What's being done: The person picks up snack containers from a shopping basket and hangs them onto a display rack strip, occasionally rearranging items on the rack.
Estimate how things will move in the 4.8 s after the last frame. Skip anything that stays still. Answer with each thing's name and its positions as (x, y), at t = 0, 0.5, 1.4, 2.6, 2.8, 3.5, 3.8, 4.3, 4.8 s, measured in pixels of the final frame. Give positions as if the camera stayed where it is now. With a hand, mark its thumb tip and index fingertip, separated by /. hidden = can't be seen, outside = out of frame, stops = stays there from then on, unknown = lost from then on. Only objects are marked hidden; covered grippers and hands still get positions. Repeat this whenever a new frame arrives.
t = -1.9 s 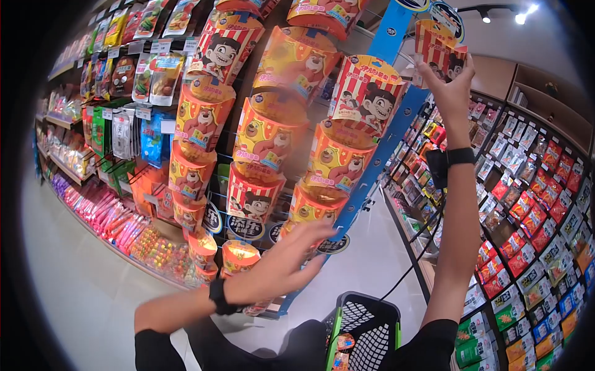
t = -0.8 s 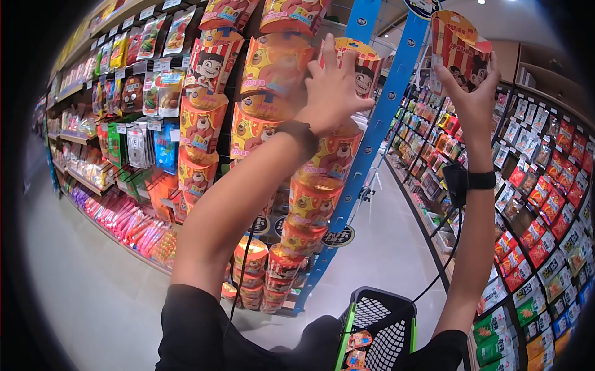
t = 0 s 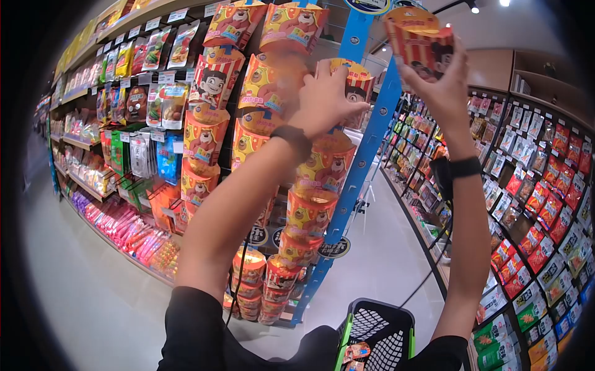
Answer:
red-and-white striped snack cup: (420, 45) (412, 43) (381, 292) (347, 313) (355, 306) (369, 207) (386, 165) (388, 138) (394, 138)
red-and-white striped snack cup: (351, 91) (347, 95) (317, 279) (312, 279) (326, 268) (367, 141) (380, 102) (369, 90) (374, 93)
left hand: (365, 106)/(342, 74) (360, 112)/(339, 79) (322, 298)/(303, 251) (321, 298)/(302, 269) (326, 287)/(322, 262) (363, 157)/(343, 108) (352, 78)/(332, 60) (329, 60)/(332, 55) (332, 55)/(347, 61)
right hand: (405, 69)/(456, 39) (392, 60)/(442, 36) (377, 319)/(399, 268) (373, 310)/(331, 293) (383, 307)/(347, 290) (381, 236)/(387, 174) (402, 188)/(404, 146) (406, 155)/(407, 125) (415, 153)/(412, 127)

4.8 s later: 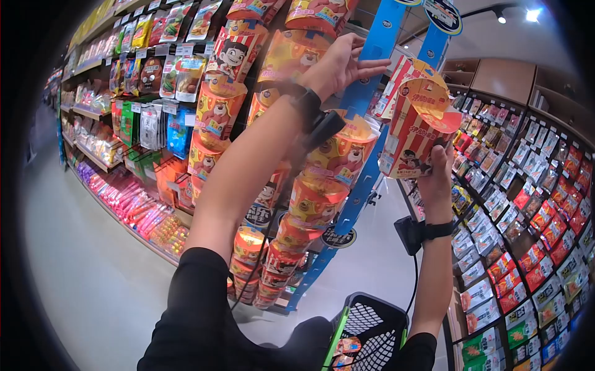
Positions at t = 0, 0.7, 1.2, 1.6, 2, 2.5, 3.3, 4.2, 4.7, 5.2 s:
red-and-white striped snack cup: (418, 130) (386, 98) (376, 91) (375, 91) (368, 89) (374, 87) (380, 90) (441, 65) (410, 21) (394, 14)
red-and-white striped snack cup: (402, 82) (361, 61) (380, 47) (381, 46) (377, 47) (380, 46) (356, 52) (368, 87) stops
left hand: (362, 39)/(376, 47) (351, 35)/(374, 46) (349, 46)/(366, 52) (359, 40)/(366, 44) (356, 50)/(362, 52) (358, 47)/(369, 45) (351, 35)/(375, 48) (378, 27)/(376, 36) outside/(387, 9) (396, 9)/(392, 13)
right hand: (440, 147)/(436, 122) (407, 102)/(399, 82) (394, 94)/(394, 74) (392, 93)/(393, 74) (382, 91)/(386, 74) (391, 89)/(391, 74) (396, 89)/(392, 80) (453, 65)/(453, 70) (418, 20)/(421, 26) (405, 11)/(403, 22)

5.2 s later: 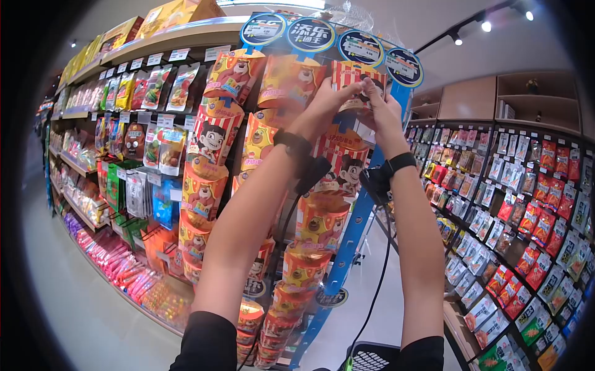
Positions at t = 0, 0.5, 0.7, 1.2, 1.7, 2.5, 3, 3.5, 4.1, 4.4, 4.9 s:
red-and-white striped snack cup: (358, 85) (359, 86) (359, 88) (359, 115) hidden hidden hidden hidden hidden hidden hidden
left hand: (360, 80)/(356, 82) (364, 85)/(357, 84) (363, 88)/(352, 87) (360, 119)/(339, 93) (317, 364)/(321, 353) outside outside outside outside outside/(291, 370) outside
right hand: (367, 81)/(367, 89) (367, 78)/(366, 92) (366, 81)/(366, 95) (388, 123)/(382, 130) (399, 332)/(396, 333) outside outside outside outside outside outside

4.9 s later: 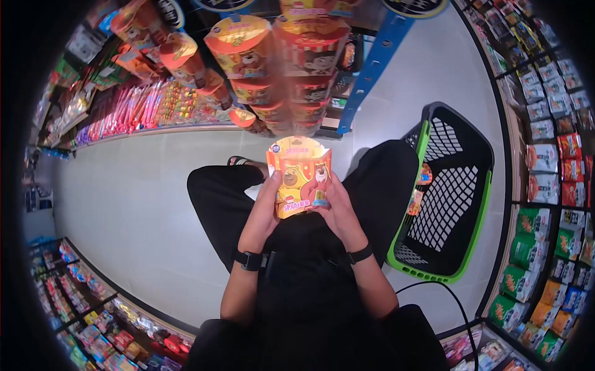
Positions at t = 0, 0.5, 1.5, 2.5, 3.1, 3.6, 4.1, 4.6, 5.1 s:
yellow bear snack cup: (300, 178) (343, 171) (335, 170) (323, 184) (323, 182) (329, 180) (326, 181) (320, 181) (312, 189)
blue plastic hanging strip: (372, 67) (372, 67) (359, 110) (314, 131) (314, 130) (316, 129) (313, 130) (311, 129) (331, 127)
left hand: (277, 172)/(293, 166) (331, 146)/(338, 150) (338, 138)/(340, 139) (305, 151)/(313, 148) (299, 144)/(317, 150) (300, 143)/(319, 150) (290, 143)/(314, 152) (295, 147)/(309, 145) (314, 165)/(317, 160)
right hand: (323, 185)/(316, 167) (380, 167)/(368, 161) (369, 160)/(364, 158) (329, 181)/(328, 178) (330, 176)/(327, 181) (340, 173)/(332, 181) (336, 174)/(327, 181) (323, 178)/(320, 183) (328, 179)/(328, 180)

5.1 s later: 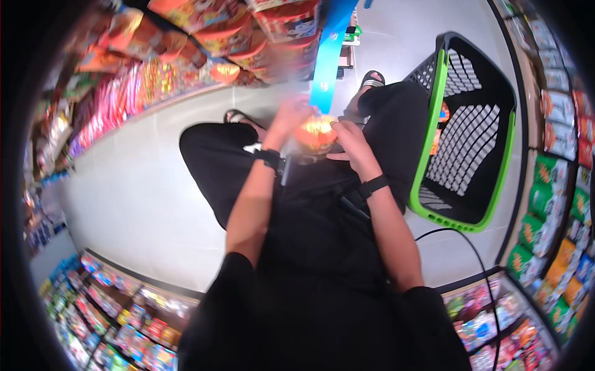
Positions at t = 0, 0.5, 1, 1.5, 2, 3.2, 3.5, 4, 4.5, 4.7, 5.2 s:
yellow bear snack cup: hidden hidden (391, 166) (390, 165) (420, 143) (348, 117) (343, 121) (316, 109) (315, 123) stops
blue plastic hanging strip: (327, 60) (336, 50) (286, 47) (289, 85) (318, 31) (323, 38) (320, 40) (309, 41) (321, 19) (292, 25) (287, 64)
left hand: (314, 108)/(316, 101) (330, 122)/(330, 125) (327, 123)/(329, 128) (320, 128)/(320, 129) (327, 109)/(329, 112) (307, 114)/(316, 96) (307, 113)/(316, 97) (285, 91)/(305, 88) (329, 106)/(329, 103) (327, 108)/(326, 101) (331, 104)/(330, 105)
right hand: (332, 121)/(332, 122) (479, 106)/(462, 88) (410, 148)/(414, 154) (396, 143)/(405, 162) (425, 127)/(435, 141) (313, 146)/(330, 110) (309, 148)/(323, 112) (306, 138)/(316, 107) (493, 95)/(485, 85) (461, 108)/(459, 109) (414, 113)/(429, 109)

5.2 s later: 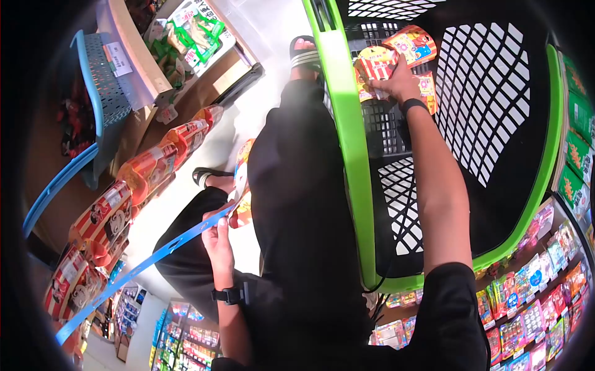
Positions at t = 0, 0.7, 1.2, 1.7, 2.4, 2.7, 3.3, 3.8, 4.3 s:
red-and-white striped snack cup: (378, 69) outside (209, 274) (221, 254) (214, 218) (214, 218) (214, 218) (214, 218) hidden
yellow bear snack cup: (364, 90) (364, 90) (364, 90) (364, 90) (364, 90) (379, 75) (398, 84) hidden outside
blue plastic hanging strip: (149, 262) (152, 183) (114, 256) (119, 259) (85, 234) (112, 285) (114, 298) (104, 284) (69, 324)
left hand: (223, 217)/(227, 211) (226, 253)/(229, 247) (197, 283)/(191, 274) (185, 279)/(178, 269) (173, 253)/(177, 238) (160, 250)/(171, 234) (169, 260)/(175, 249) (181, 317)/(180, 304) (174, 335)/(157, 323)

